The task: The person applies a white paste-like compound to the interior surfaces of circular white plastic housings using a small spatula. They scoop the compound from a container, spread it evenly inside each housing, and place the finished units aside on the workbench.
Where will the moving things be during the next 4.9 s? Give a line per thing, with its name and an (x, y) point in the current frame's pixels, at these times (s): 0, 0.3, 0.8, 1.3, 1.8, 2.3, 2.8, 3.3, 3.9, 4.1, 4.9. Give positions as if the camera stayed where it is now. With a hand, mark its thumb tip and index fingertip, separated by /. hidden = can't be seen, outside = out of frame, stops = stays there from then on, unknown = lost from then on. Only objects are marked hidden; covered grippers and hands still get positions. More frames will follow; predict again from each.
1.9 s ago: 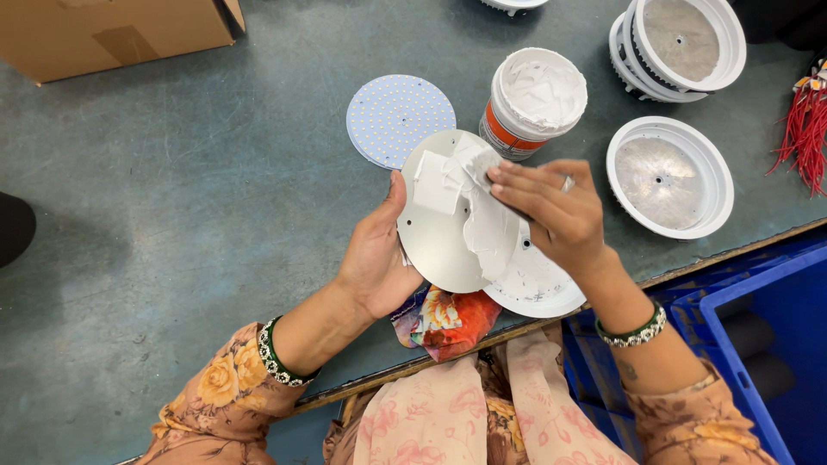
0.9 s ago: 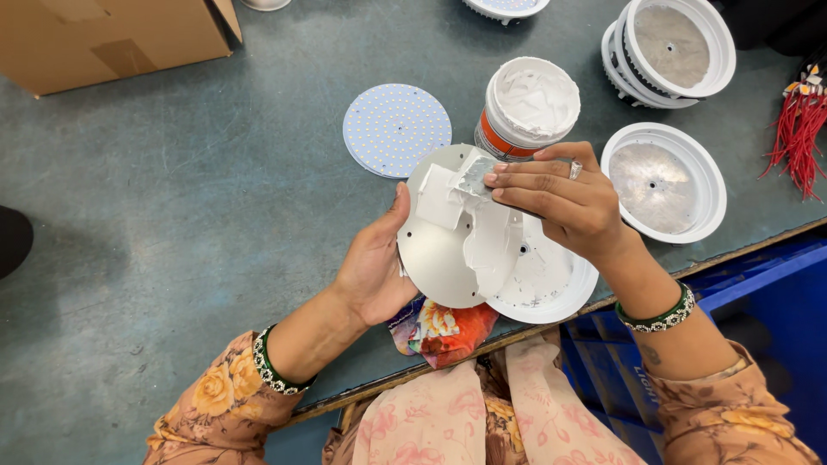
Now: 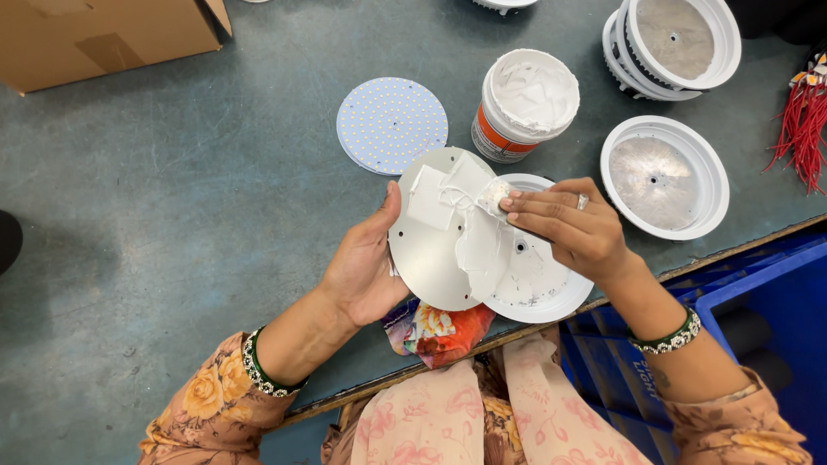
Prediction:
round LED board with metal back: (451, 229) (446, 223) (456, 228) (462, 231) (458, 229) (463, 237) (466, 241) (459, 234) (461, 234) (459, 230) (459, 226)
small flat metal spatula: (500, 200) (510, 193) (487, 187) (518, 166) (502, 194) (501, 183) (512, 191) (520, 204) (505, 185) (492, 190) (512, 187)
left hand: (391, 184)/(450, 184) (387, 184)/(445, 180) (391, 186)/(450, 183) (387, 186)/(451, 187) (386, 185)/(449, 185) (397, 192)/(459, 194) (398, 193)/(462, 196) (392, 190)/(454, 191) (400, 191)/(463, 194) (401, 194)/(460, 192) (410, 207)/(457, 195)
right hand: (538, 211)/(515, 216) (537, 205)/(527, 204) (517, 194)/(500, 201) (547, 181)/(528, 188) (540, 204)/(518, 213) (536, 188)/(517, 201) (551, 197)/(529, 209) (558, 211)/(534, 220) (545, 193)/(526, 192) (531, 192)/(510, 194) (523, 197)/(524, 178)

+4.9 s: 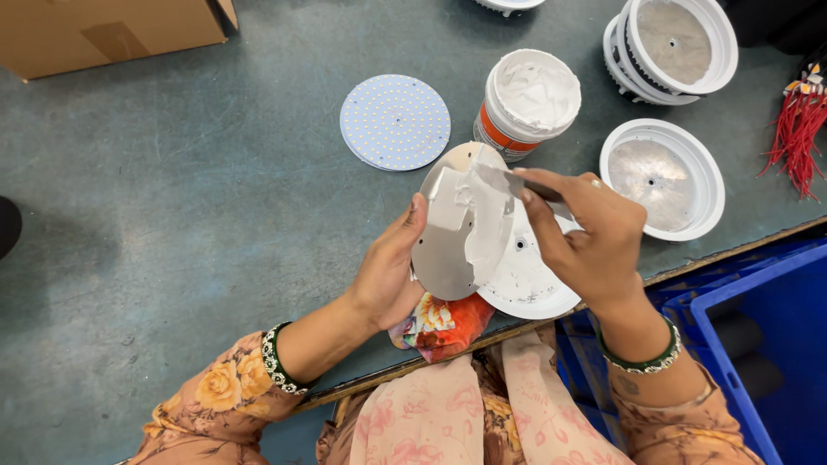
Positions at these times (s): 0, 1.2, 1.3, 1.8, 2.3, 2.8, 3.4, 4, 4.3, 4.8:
round LED board with metal back: (463, 221) (439, 211) (438, 213) (436, 210) (448, 208) (446, 205) (448, 210) (447, 207) (447, 208) (441, 208)
small flat metal spatula: (517, 182) (427, 197) (424, 198) (420, 213) (443, 180) (454, 166) (433, 167) (449, 168) (444, 170) (416, 204)
left hand: (415, 200)/(461, 191) (387, 187)/(448, 181) (385, 179)/(449, 180) (370, 166)/(450, 164) (382, 174)/(445, 173) (385, 176)/(443, 172) (389, 176)/(443, 170) (385, 173)/(444, 168) (386, 173)/(441, 166) (361, 159)/(450, 164)
right hand: (527, 193)/(529, 174) (444, 221)/(430, 193) (442, 226)/(429, 201) (448, 242)/(433, 222) (472, 192)/(459, 175) (485, 182)/(467, 162) (471, 185)/(448, 167) (481, 189)/(462, 175) (486, 186)/(457, 169) (448, 221)/(429, 209)

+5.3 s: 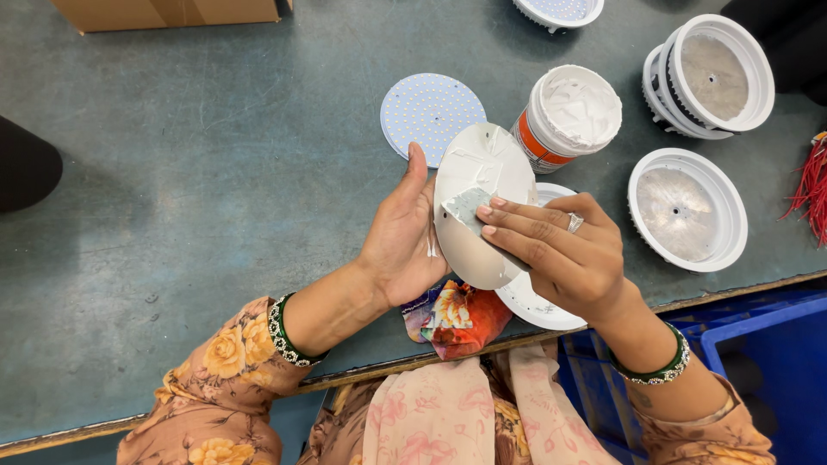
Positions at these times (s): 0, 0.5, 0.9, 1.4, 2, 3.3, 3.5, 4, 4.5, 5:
round LED board with metal back: (485, 205) (483, 206) (488, 203) (474, 201) (478, 200) (481, 196) (488, 199) (484, 201) (478, 193) (474, 192)
small flat metal spatula: (474, 212) (468, 208) (478, 216) (462, 239) (488, 266) (516, 219) (524, 165) (517, 230) (493, 225) (477, 227)
left hand: (406, 149)/(490, 161) (414, 150)/(492, 163) (419, 155)/(486, 164) (416, 154)/(480, 153) (412, 156)/(473, 154) (425, 163)/(481, 166) (430, 163)/(486, 166) (428, 165)/(481, 165) (427, 166)/(478, 163) (427, 166)/(476, 158)
right hand: (524, 228)/(490, 224) (503, 229)/(484, 219) (519, 238)/(490, 231) (502, 268)/(477, 251) (525, 298)/(503, 287) (545, 229)/(525, 214) (553, 176)/(540, 160) (549, 242)/(538, 235) (513, 251)/(507, 234) (495, 264)/(485, 238)

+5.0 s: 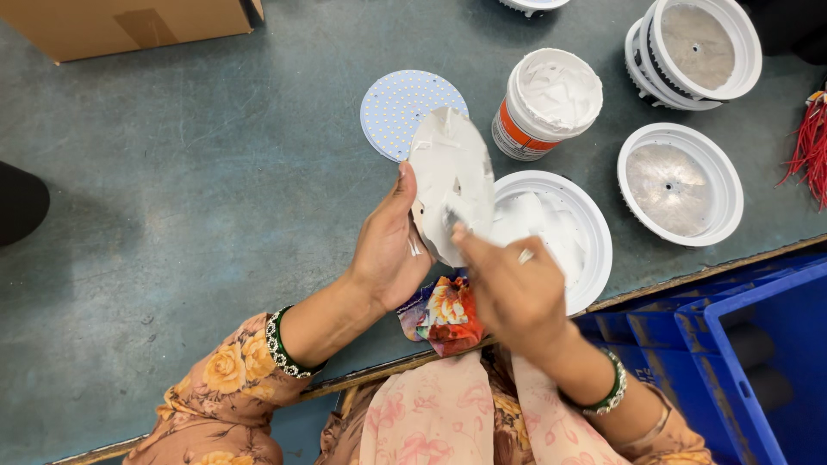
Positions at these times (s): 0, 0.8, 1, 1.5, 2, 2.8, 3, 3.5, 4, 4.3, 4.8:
small flat metal spatula: (455, 223) (460, 207) (478, 233) (480, 193) (494, 196) (501, 191) (500, 191) (500, 202) (494, 204) (463, 230) (459, 226)
left hand: (401, 166)/(452, 153) (405, 169)/(463, 166) (401, 168)/(463, 162) (400, 168)/(461, 164) (399, 165)/(459, 161) (404, 169)/(456, 155) (404, 171)/(454, 155) (403, 171)/(454, 155) (401, 170)/(454, 157) (399, 170)/(445, 152) (384, 157)/(441, 143)
right hand: (476, 260)/(462, 234) (500, 230)/(480, 221) (520, 242)/(502, 238) (520, 202)/(500, 200) (539, 198)/(521, 198) (532, 197)/(523, 194) (531, 198)/(522, 195) (545, 206)/(527, 208) (522, 217)/(513, 205) (492, 251)/(484, 237) (491, 246)/(480, 237)

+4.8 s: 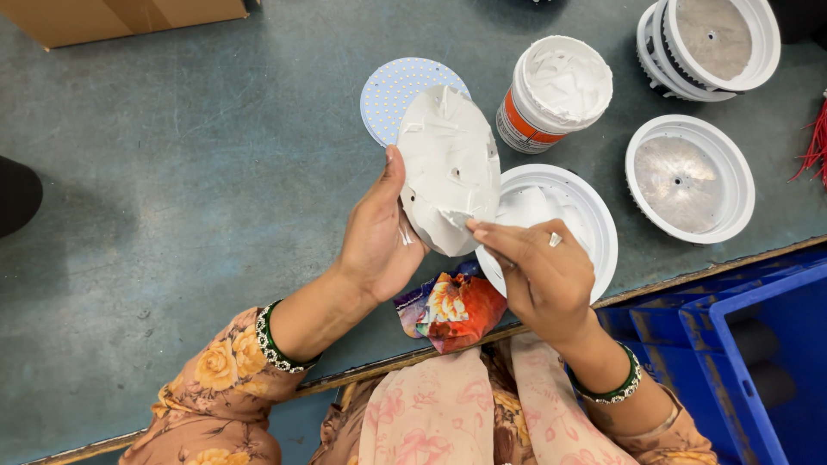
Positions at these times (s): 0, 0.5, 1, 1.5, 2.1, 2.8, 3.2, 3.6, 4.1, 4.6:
round LED board with metal back: (448, 171) (453, 175) (449, 176) (442, 173) (449, 171) (436, 159) (440, 161) (445, 170) (467, 177) (479, 188)
small flat metal spatula: (464, 222) (495, 226) (487, 239) (471, 271) (500, 199) (480, 241) (501, 243) (508, 259) (553, 210) (560, 199)
left hand: (387, 149)/(446, 135) (387, 149)/(446, 137) (380, 147)/(443, 138) (373, 145)/(434, 132) (377, 141)/(441, 130) (361, 133)/(430, 118) (362, 134)/(429, 120) (366, 135)/(432, 125) (387, 145)/(452, 137) (407, 156)/(466, 153)
right hand: (497, 243)/(485, 233) (538, 239)/(518, 233) (523, 255)/(510, 249) (510, 288)/(492, 282) (533, 211)/(517, 202) (528, 257)/(502, 254) (541, 259)/(522, 255) (547, 275)/(530, 272) (590, 223)/(581, 221) (586, 211)/(586, 202)

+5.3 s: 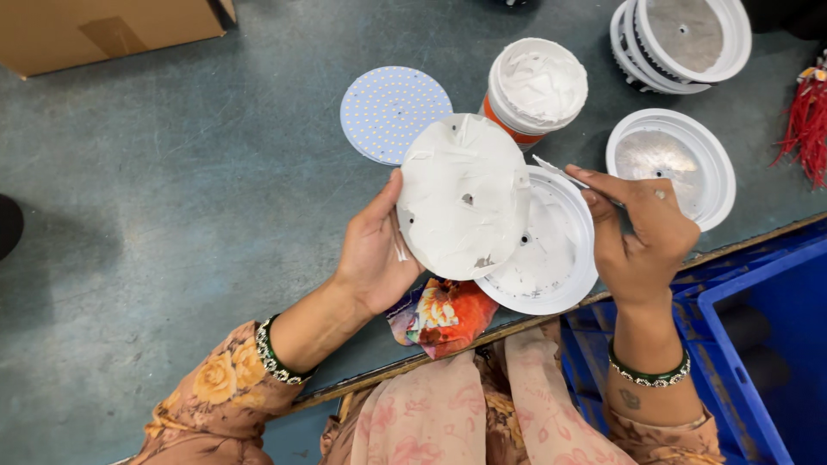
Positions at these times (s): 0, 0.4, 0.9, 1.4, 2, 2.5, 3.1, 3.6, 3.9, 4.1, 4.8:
round LED board with metal back: (463, 196) (474, 212) (471, 215) (465, 208) (459, 206) (464, 209) (449, 194) (466, 209) (508, 193) (560, 226) (543, 236)
small flat metal spatula: (563, 174) (562, 187) (546, 203) (562, 174) (559, 199) (543, 172) (518, 148) (632, 173) (708, 223) (731, 236) (699, 255)
left hand: (396, 173)/(449, 163) (393, 170)/(450, 168) (389, 171)/(445, 170) (383, 167)/(437, 162) (379, 166)/(431, 159) (388, 175)/(440, 167) (383, 166)/(435, 160) (394, 179)/(441, 174) (476, 170)/(499, 164) (561, 261)/(585, 226) (487, 197)/(484, 170)
right hand: (583, 185)/(579, 178) (592, 200)/(587, 200) (569, 223)/(561, 223) (596, 189)/(577, 191) (585, 216)/(571, 213) (557, 182)/(549, 169) (513, 151)/(510, 137) (642, 173)/(643, 167) (732, 226)/(729, 218) (761, 243)/(756, 236) (714, 264)/(721, 260)

